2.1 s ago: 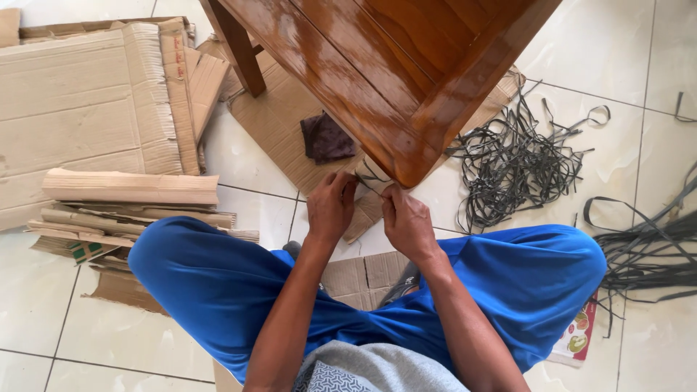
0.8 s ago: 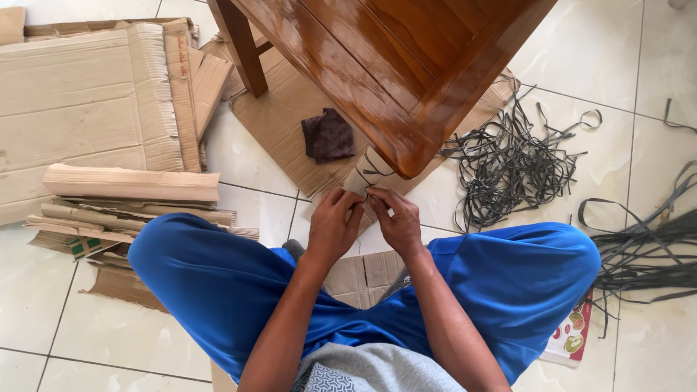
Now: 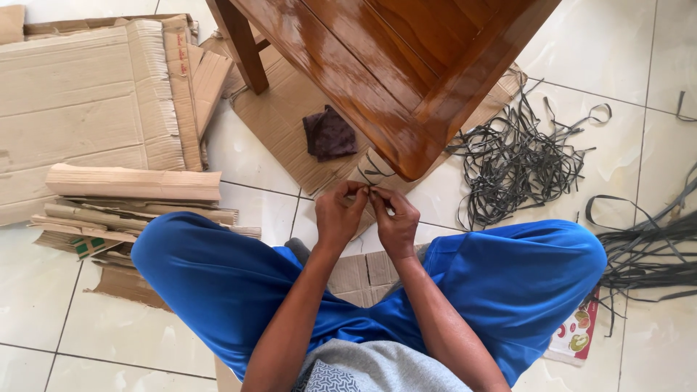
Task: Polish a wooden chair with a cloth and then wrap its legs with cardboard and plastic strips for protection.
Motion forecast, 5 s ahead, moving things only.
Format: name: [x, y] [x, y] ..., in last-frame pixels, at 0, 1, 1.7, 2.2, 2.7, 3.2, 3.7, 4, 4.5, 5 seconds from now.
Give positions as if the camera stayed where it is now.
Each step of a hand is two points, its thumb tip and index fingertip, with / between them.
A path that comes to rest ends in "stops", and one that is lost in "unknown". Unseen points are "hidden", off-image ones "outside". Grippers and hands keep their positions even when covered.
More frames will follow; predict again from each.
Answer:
black plastic strip: hidden hidden hidden hidden hidden hidden hidden [462, 208] [429, 198] [392, 222]
left hand: [364, 192]/[366, 189] [365, 192]/[368, 190] [361, 198]/[364, 186] [360, 194]/[367, 187] [361, 184]/[367, 179] [379, 198]/[374, 193] [382, 208]/[378, 211] [390, 236]/[387, 234] [395, 222]/[393, 219] [393, 221]/[390, 222]
right hand: [375, 195]/[372, 189] [373, 196]/[369, 189] [371, 194]/[367, 189] [371, 194]/[368, 189] [385, 197]/[386, 199] [380, 202]/[382, 203] [397, 201]/[398, 198] [439, 217]/[446, 213] [418, 219]/[416, 214] [401, 229]/[400, 229]

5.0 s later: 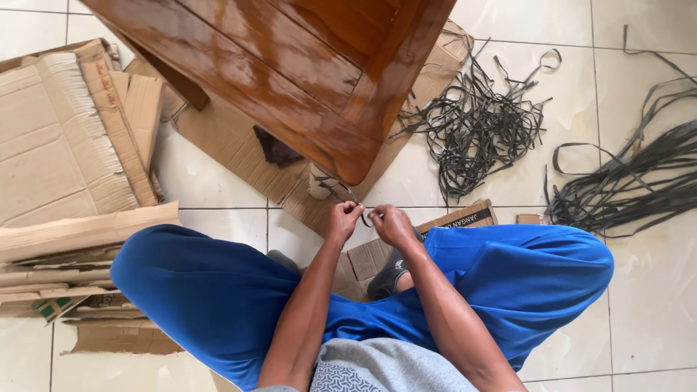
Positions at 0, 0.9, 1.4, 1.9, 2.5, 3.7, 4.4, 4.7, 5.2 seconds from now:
black plastic strip: [362, 211] [366, 200] [412, 209] [361, 175] [316, 165] [320, 178] [327, 187] [328, 188] [324, 183]
left hand: [363, 209]/[360, 210] [344, 194]/[344, 197] [310, 187]/[308, 189] [311, 153]/[316, 138] [304, 177]/[306, 175] [324, 186]/[323, 186] [333, 189]/[332, 191] [335, 191]/[333, 194] [337, 196]/[333, 196]
right hand: [371, 216]/[371, 216] [386, 203]/[393, 208] [415, 166]/[417, 173] [356, 133]/[358, 138] [355, 163]/[360, 170] [343, 185]/[341, 186] [331, 202]/[329, 203] [335, 207]/[335, 204] [326, 190]/[331, 190]

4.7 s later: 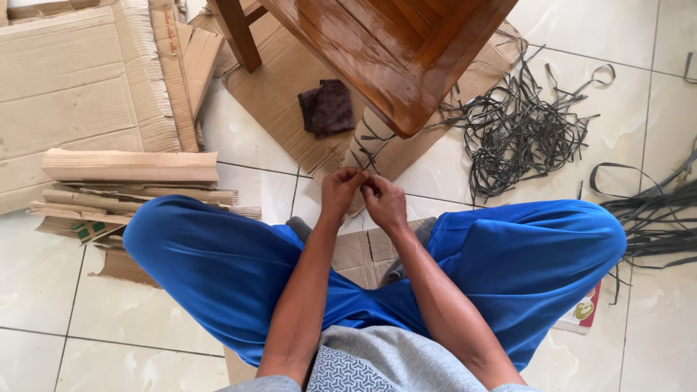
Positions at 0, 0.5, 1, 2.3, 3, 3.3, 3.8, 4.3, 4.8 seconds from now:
black plastic strip: [362, 169] [359, 164] [356, 164] [357, 161] [355, 163] [358, 160] stops
left hand: [368, 174]/[366, 176] [369, 179]/[365, 178] [353, 180]/[355, 172] [357, 165]/[355, 163] [353, 169]/[351, 166] [348, 165]/[348, 162] [350, 154]/[349, 155] [349, 165]/[357, 160] [351, 170]/[355, 167]
right hand: [365, 189]/[365, 186] [360, 171]/[365, 172] [358, 171]/[361, 168] [362, 169]/[358, 166] [363, 169]/[359, 164] [371, 166]/[372, 163] [379, 161]/[379, 160] [366, 165]/[367, 162] [360, 164]/[358, 158]

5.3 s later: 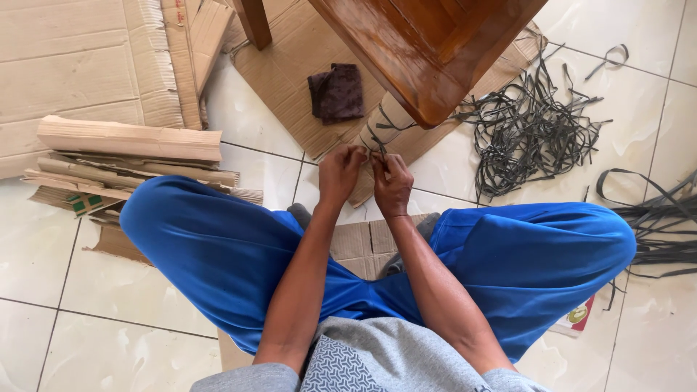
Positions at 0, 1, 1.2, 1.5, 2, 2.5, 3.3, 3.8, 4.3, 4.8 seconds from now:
left hand: [360, 150]/[365, 154] [366, 158]/[370, 156] [367, 158]/[369, 156] [366, 162]/[371, 158] [367, 159]/[370, 153] [367, 158]/[370, 153] [368, 155]/[369, 152] [369, 163]/[370, 163] stops
right hand: [374, 158]/[372, 156] [376, 158]/[378, 158] [375, 161]/[375, 158] [372, 163]/[374, 156] [374, 160]/[374, 158] [373, 160]/[373, 159] [374, 170]/[376, 169] [373, 172]/[374, 168] [368, 175]/[369, 172] [374, 191]/[375, 188]

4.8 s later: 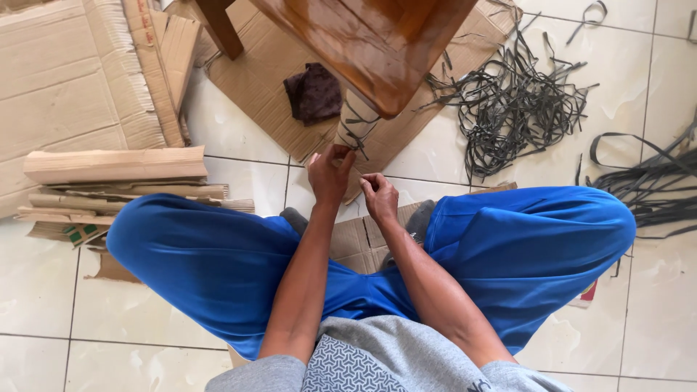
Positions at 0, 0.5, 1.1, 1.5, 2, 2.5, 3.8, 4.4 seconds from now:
black plastic strip: hidden hidden [468, 161] [452, 159] [382, 163] [388, 152] [425, 109] hidden
left hand: [352, 154]/[347, 153] [364, 160]/[352, 162] [386, 187]/[381, 187] [388, 185]/[385, 185] [379, 175]/[379, 175] [379, 175]/[378, 177] [388, 184]/[387, 180] [373, 167]/[372, 170]
right hand: [361, 182]/[362, 179] [374, 179]/[375, 176] [450, 169]/[452, 166] [438, 176]/[438, 168] [376, 193]/[374, 190] [384, 192]/[382, 194] [424, 138]/[420, 126] [394, 168]/[383, 159]

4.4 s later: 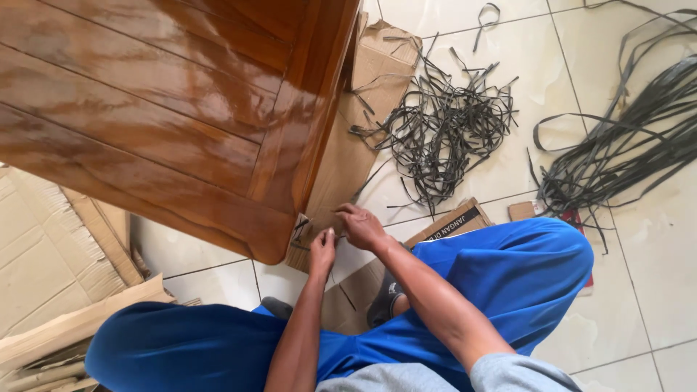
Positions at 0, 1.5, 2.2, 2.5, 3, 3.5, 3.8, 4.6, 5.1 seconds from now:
black plastic strip: [367, 183] [340, 211] [345, 247] [352, 245] [311, 226] [303, 232] stops
left hand: [332, 231]/[335, 231] [318, 238]/[312, 241] [281, 215]/[279, 217] [280, 229]/[277, 236] [286, 228]/[288, 229] [293, 231]/[294, 232] [299, 232]/[300, 233] [310, 238]/[308, 236] [312, 244]/[309, 237]
right hand: [351, 225]/[339, 220] [337, 199]/[335, 200] [321, 211]/[325, 214] [324, 212]/[328, 216] [321, 220]/[322, 224] [310, 234]/[311, 233] [306, 247]/[305, 247] [316, 240]/[311, 234] [293, 239]/[300, 243]

